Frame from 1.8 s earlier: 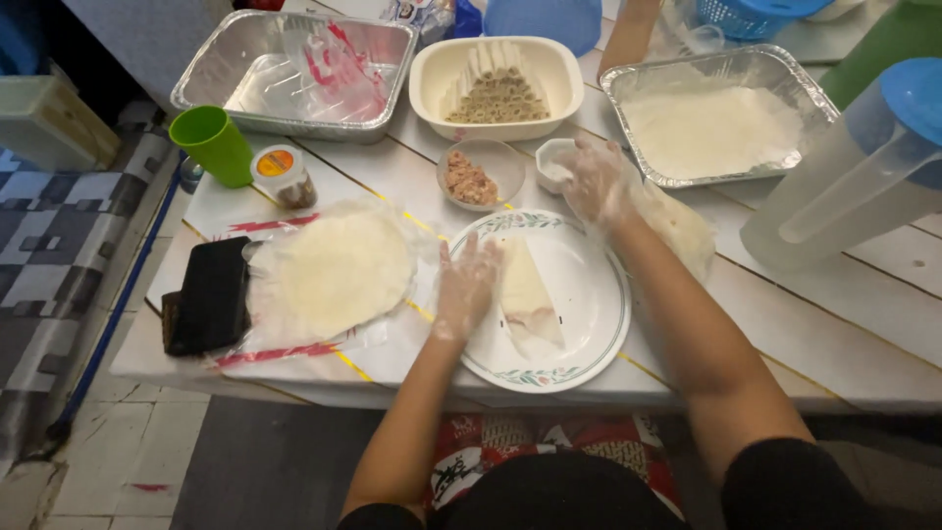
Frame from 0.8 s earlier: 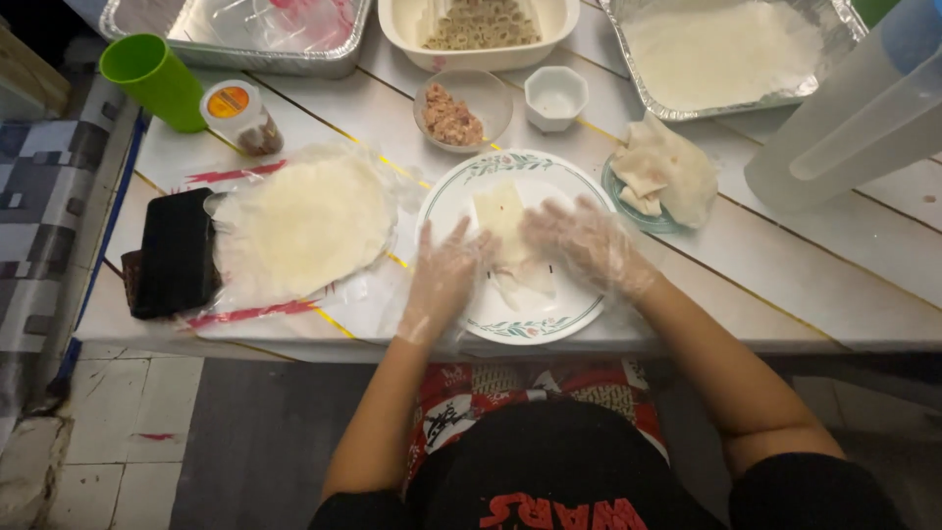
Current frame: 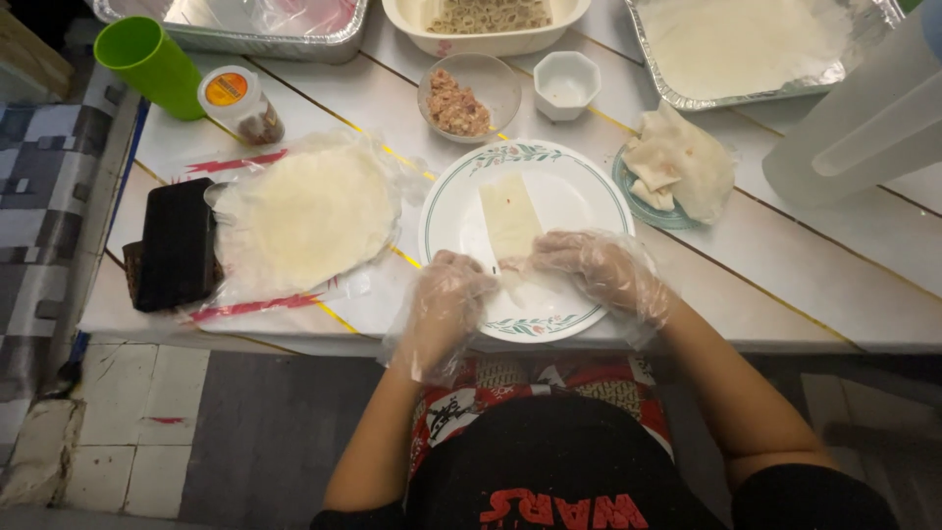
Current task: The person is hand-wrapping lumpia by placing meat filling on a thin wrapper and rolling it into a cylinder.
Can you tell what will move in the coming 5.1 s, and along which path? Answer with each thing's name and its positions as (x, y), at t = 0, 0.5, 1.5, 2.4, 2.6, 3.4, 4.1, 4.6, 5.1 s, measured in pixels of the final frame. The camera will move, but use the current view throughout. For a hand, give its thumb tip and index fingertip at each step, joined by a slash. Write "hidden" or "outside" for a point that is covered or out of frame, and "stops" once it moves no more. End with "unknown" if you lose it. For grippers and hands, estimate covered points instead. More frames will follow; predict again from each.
left hand: (484, 292)/(496, 296) (488, 316)/(519, 318) (477, 291)/(481, 280) (468, 290)/(470, 283) (468, 292)/(469, 285) (479, 298)/(492, 290) (499, 304)/(501, 310) (532, 304)/(511, 296) (498, 296)/(496, 303)
right hand: (562, 262)/(534, 263) (557, 259)/(536, 267) (517, 275)/(517, 273) (527, 273)/(528, 274) (504, 294)/(513, 289) (522, 279)/(531, 277) (546, 288)/(547, 282) (556, 281)/(547, 268) (555, 278)/(543, 274)

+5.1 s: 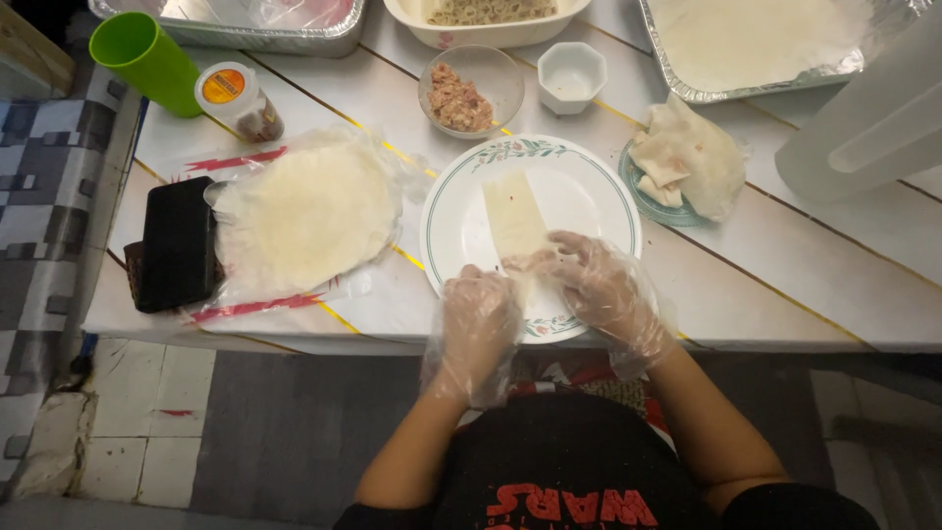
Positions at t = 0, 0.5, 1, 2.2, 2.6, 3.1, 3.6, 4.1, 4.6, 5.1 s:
left hand: (501, 297)/(499, 303) (533, 299)/(517, 299) (513, 298)/(504, 302) (496, 309)/(514, 307) (491, 283)/(520, 275) (504, 304)/(513, 299) (510, 268)/(505, 268) (518, 275)/(503, 236) (514, 254)/(509, 234) (515, 264)/(514, 272)
right hand: (560, 278)/(547, 274) (563, 276)/(550, 265) (560, 270)/(551, 263) (543, 281)/(536, 244) (535, 287)/(529, 246) (579, 278)/(550, 271) (572, 285)/(539, 254) (549, 251)/(544, 250) (541, 245)/(546, 242) (543, 241)/(547, 235)

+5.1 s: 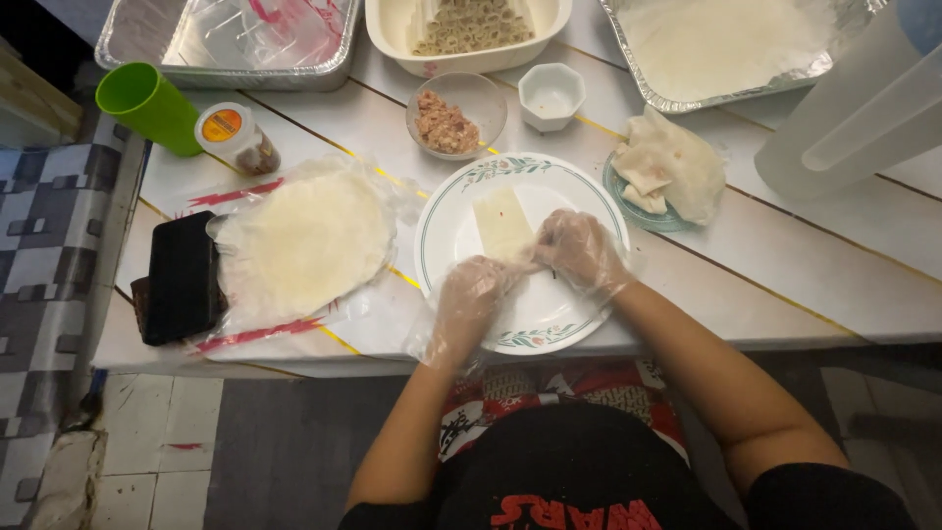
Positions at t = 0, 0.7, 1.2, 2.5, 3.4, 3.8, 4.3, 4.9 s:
left hand: (506, 278)/(506, 286) (508, 279)/(497, 280) (501, 266)/(496, 268) (495, 255)/(496, 258) (501, 261)/(500, 266) (494, 255)/(492, 259) stops
right hand: (533, 254)/(536, 249) (524, 274)/(524, 265) (516, 270)/(516, 266) (514, 253)/(513, 241) (514, 255)/(522, 257) (508, 252)/(508, 253) (528, 246)/(517, 222) (519, 252)/(520, 253)

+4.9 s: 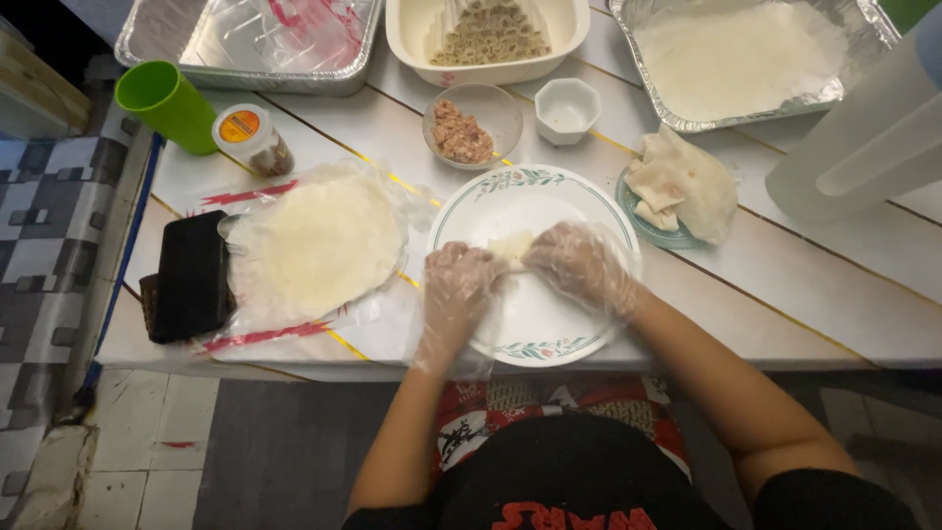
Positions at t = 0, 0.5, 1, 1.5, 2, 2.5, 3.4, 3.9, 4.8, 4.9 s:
thin lumpia wrapper with meat filling: (512, 255) (515, 265) (512, 266) (510, 259) (522, 261) (530, 261) (528, 161) (411, 102) (416, 112) (430, 116)
finished lumpia roll: hidden hidden hidden hidden hidden hidden hidden hidden outside (465, 62)
left hand: (502, 269)/(503, 273) (502, 272)/(500, 284) (498, 276)/(506, 276) (506, 269)/(505, 274) (510, 252)/(507, 247) (526, 266)/(520, 252) (533, 164)/(532, 150) (393, 91)/(410, 87) (415, 103)/(419, 89) (433, 107)/(436, 94)
right hand: (531, 264)/(531, 265) (527, 274)/(532, 273) (521, 274)/(521, 267) (518, 259)/(521, 248) (527, 271)/(518, 239) (536, 274)/(530, 244) (545, 173)/(538, 154) (525, 13)/outside (482, 47)/outside (463, 117)/outside

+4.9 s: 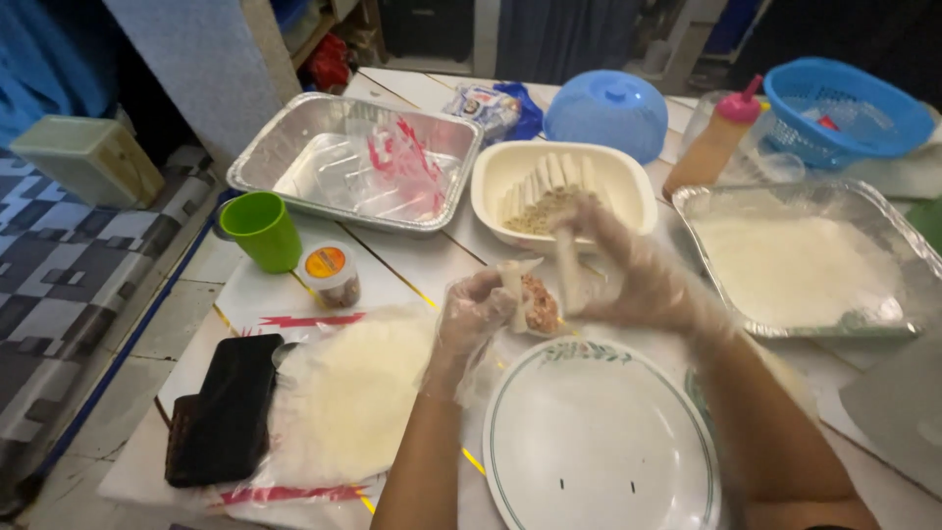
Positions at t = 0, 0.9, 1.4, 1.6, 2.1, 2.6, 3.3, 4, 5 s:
thin lumpia wrapper with meat filling: (514, 294) (541, 311) (537, 310) (538, 313) (539, 310) (539, 309) (526, 293) (525, 292) (535, 298)
finished lumpia roll: (568, 268) (567, 318) (563, 317) (562, 318) (564, 315) (566, 313) (604, 164) hidden hidden
finished lumpia roll: hidden hidden hidden hidden hidden hidden hidden (559, 161) (560, 291)
left hand: (520, 289)/(521, 274) (552, 311)/(549, 292) (547, 311)/(548, 295) (549, 308)/(549, 290) (551, 307)/(554, 286) (549, 311)/(552, 285) (527, 292)/(526, 266) (534, 289)/(537, 269) (546, 295)/(547, 266)
right hand: (555, 311)/(567, 184) (554, 355)/(571, 261) (550, 352)/(568, 260) (552, 357)/(568, 259) (554, 353)/(571, 255) (554, 354)/(570, 250) (592, 196)/(602, 105) (567, 196)/(547, 125) (547, 337)/(577, 227)

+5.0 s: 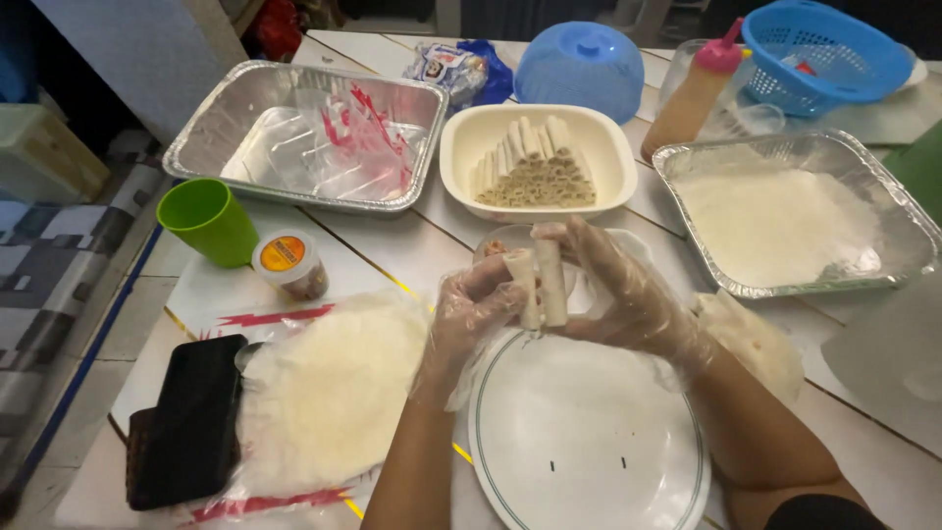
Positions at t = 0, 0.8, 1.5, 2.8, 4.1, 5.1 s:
thin lumpia wrapper with meat filling: (524, 289) (530, 295) (511, 273) (524, 277) (555, 268) (551, 272)
finished lumpia roll: (552, 281) (557, 294) (567, 127) hidden hidden hidden
left hand: (536, 285)/(535, 252) (550, 295)/(542, 257) (517, 272)/(524, 241) (536, 285)/(523, 244) (543, 284)/(532, 266) (553, 284)/(543, 256)
right hand: (540, 331)/(569, 209) (540, 341)/(576, 231) (562, 164)/(567, 50) (536, 301)/(529, 252) (565, 283)/(566, 256) (566, 285)/(564, 257)

